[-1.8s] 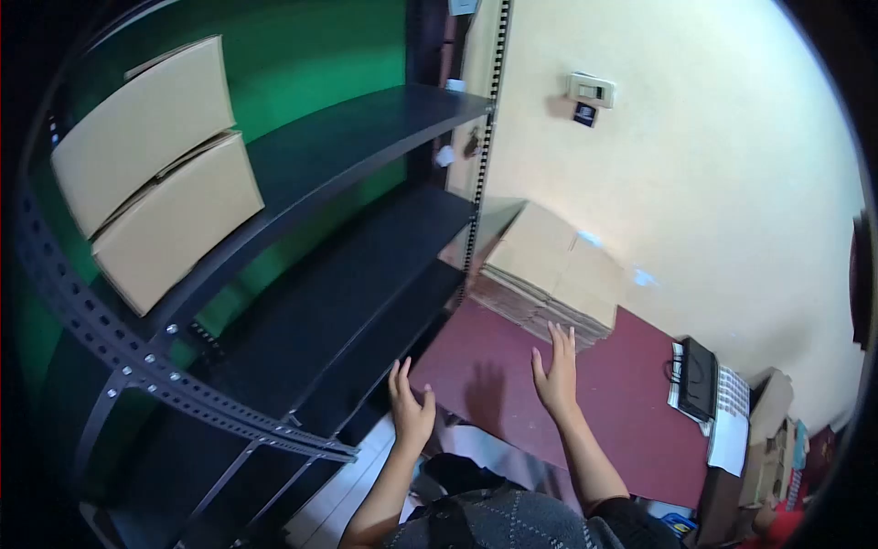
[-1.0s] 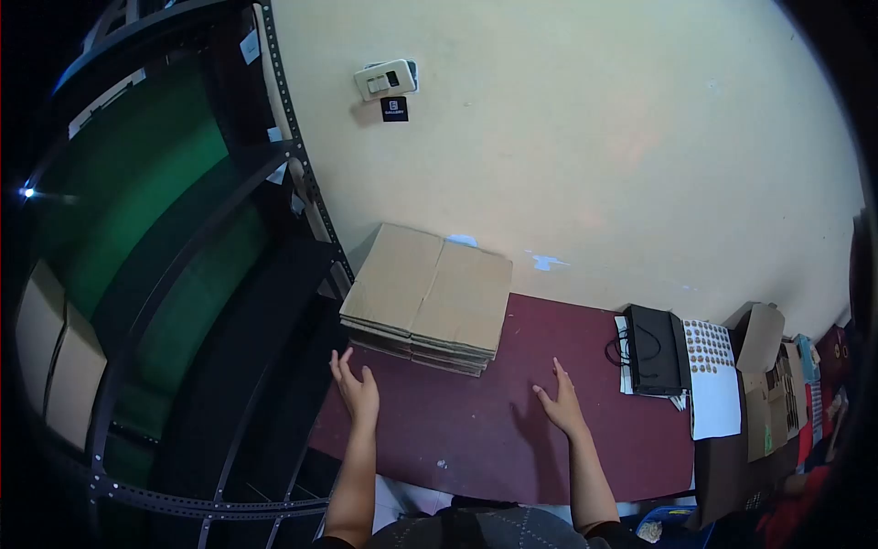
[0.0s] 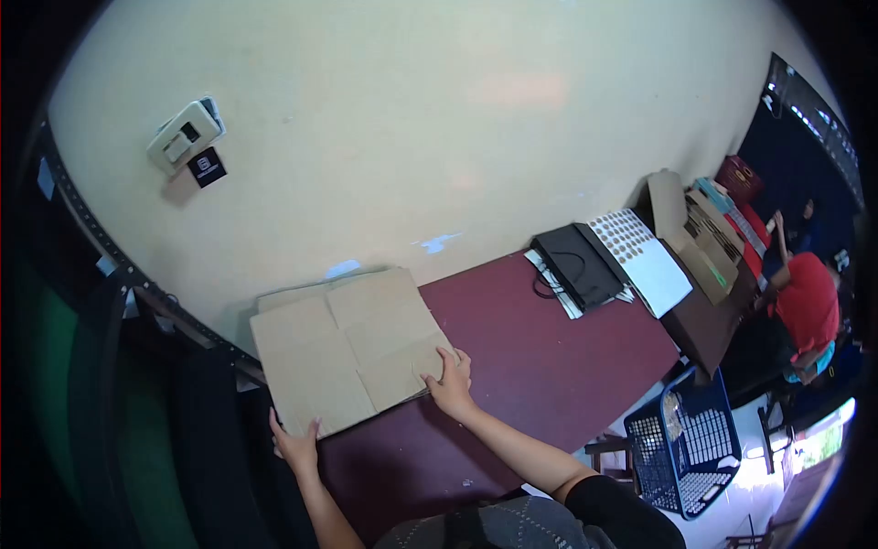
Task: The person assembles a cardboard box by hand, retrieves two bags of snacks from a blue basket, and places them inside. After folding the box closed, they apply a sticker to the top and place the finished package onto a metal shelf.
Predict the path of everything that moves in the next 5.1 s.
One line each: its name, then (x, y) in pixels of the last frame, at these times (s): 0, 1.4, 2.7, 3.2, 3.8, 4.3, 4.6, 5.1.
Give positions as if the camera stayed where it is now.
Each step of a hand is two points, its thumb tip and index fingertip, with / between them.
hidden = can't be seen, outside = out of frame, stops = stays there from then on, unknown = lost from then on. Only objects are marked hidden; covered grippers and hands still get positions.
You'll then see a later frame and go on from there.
brown cardboard box: (351, 351) (635, 365) (603, 360) (610, 364) (609, 365) (589, 377) (579, 384) (584, 378)
left hand: (317, 424)/(276, 412) (591, 417)/(602, 396) (578, 380)/(569, 358) (594, 377)/(597, 366) (611, 416)/(626, 397) (603, 420)/(617, 404) (594, 418)/(609, 404) (589, 412)/(605, 398)
right hand: (424, 379)/(446, 347) (672, 349)/(654, 345) (636, 333)/(630, 324) (640, 347)/(643, 324) (588, 410)/(582, 401) (560, 393)/(556, 374) (559, 391)/(555, 373) (539, 394)/(534, 376)

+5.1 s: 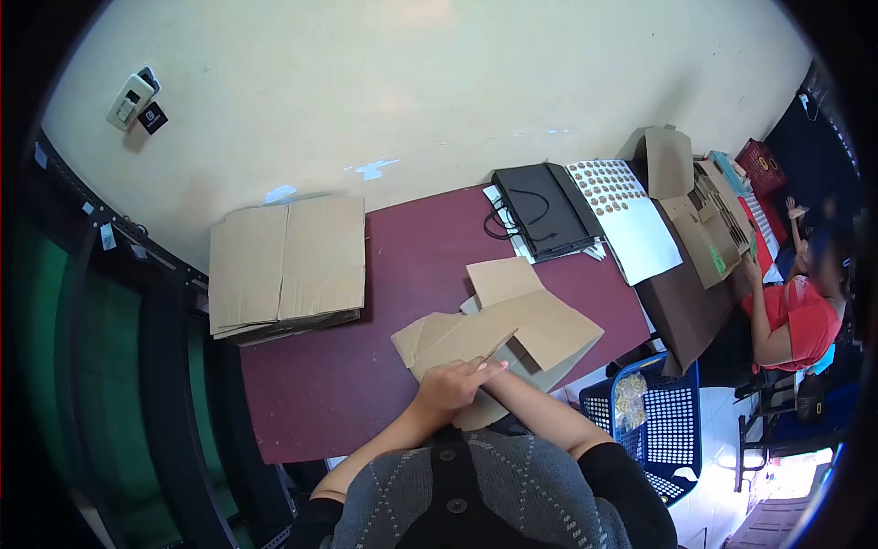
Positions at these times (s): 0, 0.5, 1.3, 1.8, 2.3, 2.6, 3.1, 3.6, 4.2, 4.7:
brown cardboard box: (497, 334) (496, 332) (524, 297) (524, 288) (483, 293) (448, 290) (461, 342) (467, 312) (504, 303) (511, 303)
left hand: (481, 376)/(504, 363) (477, 388)/(507, 375) (481, 398)/(488, 352) (441, 330)/(398, 269) (416, 316)/(399, 303) (381, 314)/(376, 292) (406, 343)/(423, 336) (400, 341)/(414, 332) (361, 358)/(354, 351) (460, 284)/(430, 237)
right hand: (445, 341)/(446, 320) (459, 344)/(459, 325) (471, 305)/(470, 289) (464, 315)/(463, 300) (494, 309)/(490, 296) (534, 294)/(549, 270) (518, 345)/(515, 344) (549, 312)/(545, 307) (563, 300)/(565, 289) (562, 306)/(571, 280)

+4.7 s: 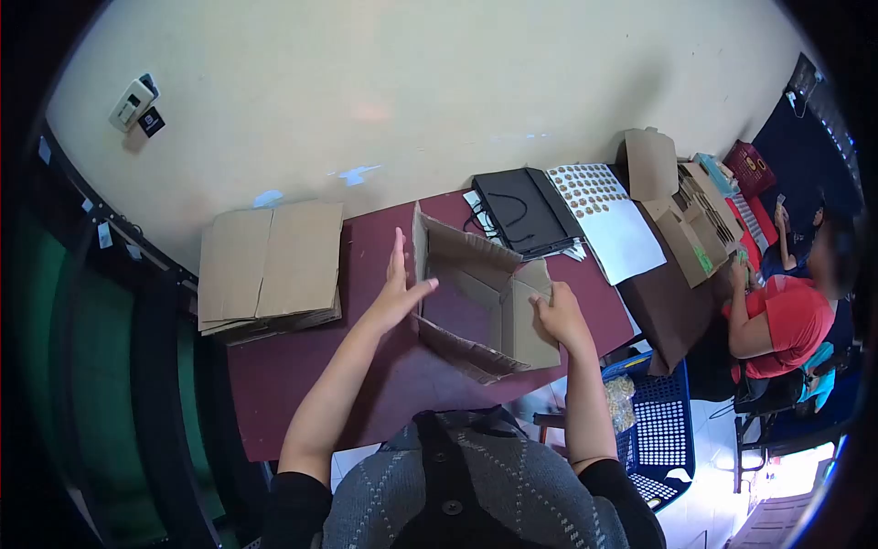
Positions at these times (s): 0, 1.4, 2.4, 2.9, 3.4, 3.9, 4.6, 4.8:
brown cardboard box: (483, 298) (503, 317) (498, 297) (488, 299) (457, 309) (457, 314) (449, 324) (443, 326)
left hand: (429, 277)/(401, 234) (449, 384)/(483, 347) (461, 349)/(444, 318) (454, 335)/(451, 301) (465, 292)/(443, 259) (477, 317)/(479, 273) (464, 260)/(464, 254) (470, 263)/(473, 262)
right hand: (533, 300)/(542, 275) (587, 270)/(574, 252) (564, 310)/(559, 277) (506, 338)/(506, 310) (456, 380)/(449, 367) (512, 291)/(516, 255) (498, 323)/(487, 291) (468, 337)/(473, 298)

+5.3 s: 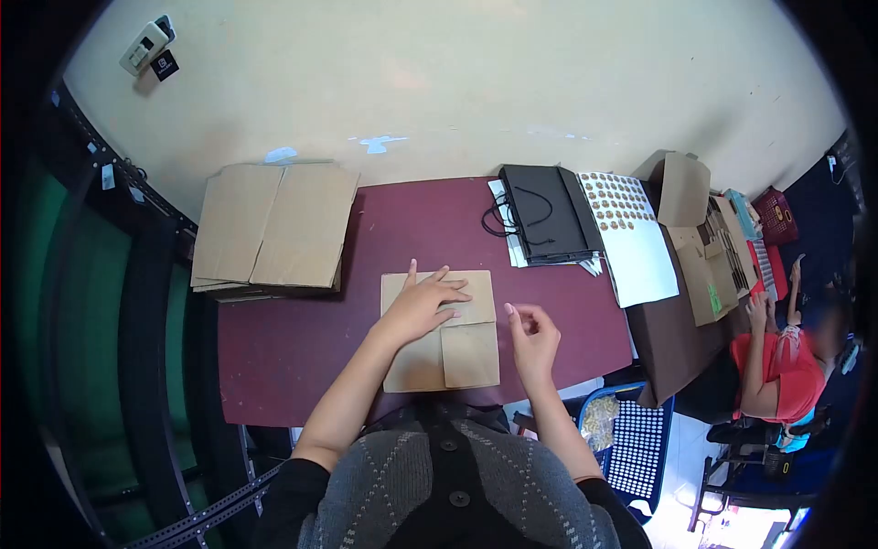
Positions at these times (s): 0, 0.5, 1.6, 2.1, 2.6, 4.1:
left hand: (459, 313)/(468, 301) (379, 321)/(386, 309) (367, 330)/(355, 291) (407, 350)/(375, 321) (416, 367)/(384, 317) (441, 397)/(426, 355)
right hand: (507, 314)/(516, 308) (491, 311)/(478, 305) (516, 347)/(526, 316) (467, 336)/(477, 292) (464, 281)/(462, 272) (491, 344)/(506, 323)

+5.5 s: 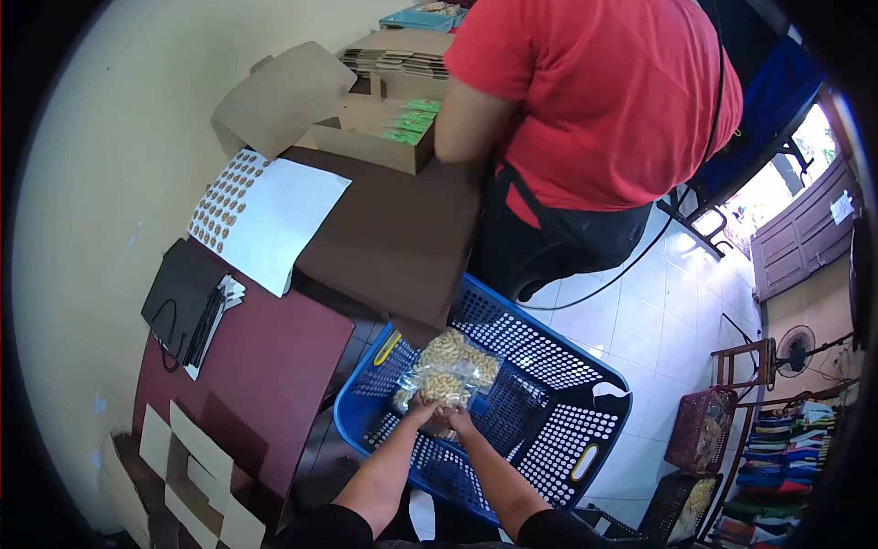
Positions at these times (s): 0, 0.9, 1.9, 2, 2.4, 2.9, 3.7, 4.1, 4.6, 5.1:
clear bag of snacks: (444, 391) (202, 448) (115, 487) (118, 487) (123, 496) (121, 506) (126, 502) (131, 514) (145, 539) hidden
left hand: (443, 402)/(422, 390) (222, 477)/(206, 444) (126, 498)/(126, 489) (127, 500)/(127, 489) (143, 516)/(130, 495) (143, 523)/(132, 504) (132, 511)/(131, 496) (140, 521)/(141, 506) (135, 525)/(137, 515) (116, 529)/(102, 497)
right hand: (444, 404)/(448, 405) (239, 473)/(235, 437) (128, 492)/(127, 475) (132, 491)/(132, 473) (132, 499)/(133, 479) (128, 509)/(130, 492) (132, 496)/(132, 479) (120, 485)/(120, 475) (137, 517)/(144, 513) (103, 503)/(95, 485)

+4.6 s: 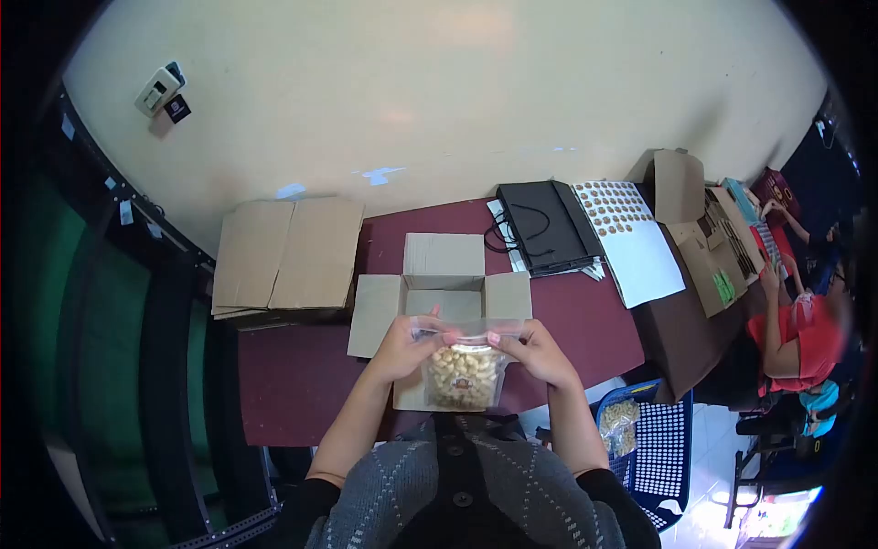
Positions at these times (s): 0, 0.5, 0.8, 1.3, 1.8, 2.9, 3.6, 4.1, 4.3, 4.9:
brown cardboard box: (442, 313) (442, 313) (442, 313) (442, 313) (442, 313) (442, 313) (447, 322) (452, 320) (450, 323) (559, 337)
clear bag of snacks: (465, 362) (501, 281) (478, 307) (467, 321) (459, 341) (441, 325) (429, 328) stops
left hand: (454, 336)/(460, 330) (457, 325)/(452, 277) (486, 351)/(478, 303) (455, 334)/(456, 322) (428, 341)/(450, 331) (434, 335)/(436, 312) (407, 356)/(390, 322) (408, 365)/(391, 329) (424, 361)/(407, 324) (621, 369)/(631, 329)
right hand: (491, 339)/(480, 338) (528, 306)/(522, 281) (470, 337)/(491, 297) (493, 319)/(489, 315) (506, 332)/(494, 327) (470, 299)/(471, 287) (434, 318)/(445, 324) (460, 324)/(469, 311) (529, 336)/(534, 325) (627, 418)/(632, 410)

